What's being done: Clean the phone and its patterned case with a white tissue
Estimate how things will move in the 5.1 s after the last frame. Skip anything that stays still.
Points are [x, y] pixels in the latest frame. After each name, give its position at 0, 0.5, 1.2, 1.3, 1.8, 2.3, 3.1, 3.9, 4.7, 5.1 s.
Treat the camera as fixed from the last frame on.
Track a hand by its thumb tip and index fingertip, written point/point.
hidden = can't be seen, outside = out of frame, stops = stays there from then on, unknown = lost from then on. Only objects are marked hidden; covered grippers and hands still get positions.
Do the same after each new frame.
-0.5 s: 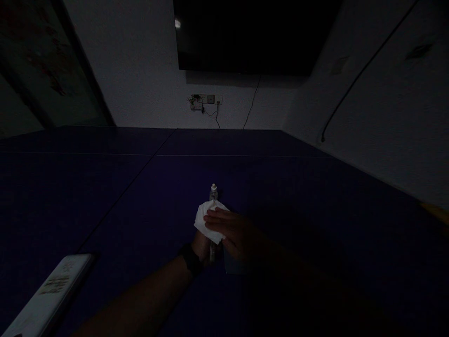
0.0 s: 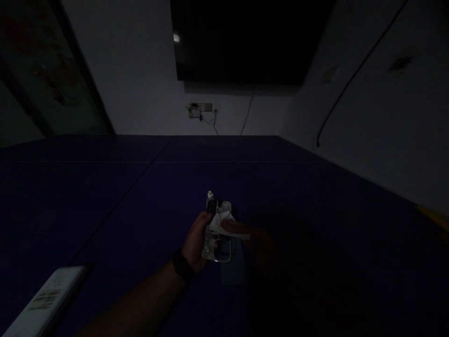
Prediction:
patterned phone case: [218, 232] [216, 232] [212, 236] [213, 236] [219, 240] [220, 240] [219, 239] [223, 240] [218, 240] [220, 242]
white tissue: [226, 225] [248, 212] [214, 243] [214, 242] [222, 213] [217, 229] [223, 214] [227, 208] [217, 239] [226, 211]
left hand: [213, 214]/[216, 216] [206, 214]/[222, 214] [204, 216]/[219, 221] [204, 216]/[220, 221] [209, 217]/[228, 223] [211, 219]/[226, 225] [209, 218]/[227, 224] [206, 215]/[220, 210] [206, 217]/[217, 214] [212, 219]/[225, 223]
right hand: [242, 239]/[223, 229] [250, 221]/[237, 210] [222, 254]/[207, 240] [222, 255]/[207, 243] [221, 217]/[221, 217] [219, 235]/[216, 233] [224, 220]/[219, 219] [227, 214]/[222, 214] [220, 247]/[217, 246] [225, 218]/[222, 220]

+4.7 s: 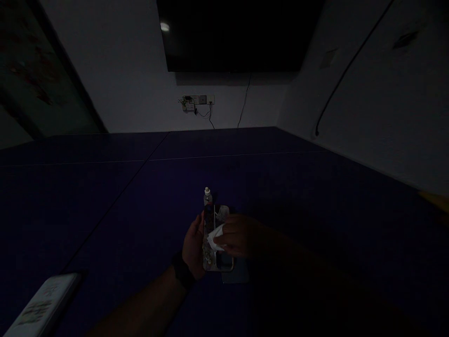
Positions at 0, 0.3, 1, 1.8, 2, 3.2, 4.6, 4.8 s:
patterned phone case: [217, 239] [219, 241] [217, 242] [198, 261] [193, 267] stops
white tissue: [216, 238] [224, 208] [218, 222] [198, 252] [199, 249] [197, 239] [198, 238] [198, 268]
left hand: [204, 215]/[215, 211] [210, 217]/[224, 221] [205, 218]/[212, 214] unknown
right hand: [220, 246]/[216, 244] [224, 216]/[220, 217] [218, 232]/[214, 233] [198, 259]/[197, 260] [200, 257]/[200, 259] [203, 245]/[195, 247] [201, 248]/[197, 249] [204, 276]/[195, 275]

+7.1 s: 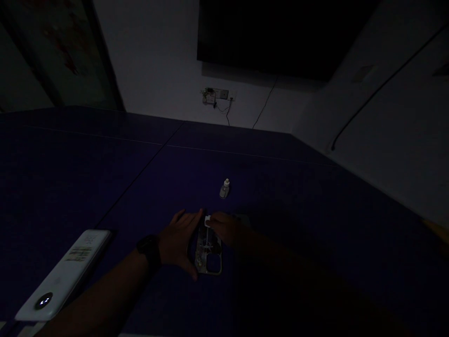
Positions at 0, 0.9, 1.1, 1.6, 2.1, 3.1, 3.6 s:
white tissue: [208, 221] [211, 225] [212, 218] [204, 216] [196, 242] [201, 261] [201, 225]
right hand: [212, 228]/[208, 230] [215, 230]/[210, 231] [215, 225]/[211, 228] [207, 220]/[206, 226] [197, 256]/[193, 255] [200, 275]/[199, 275] [201, 228]/[198, 230]

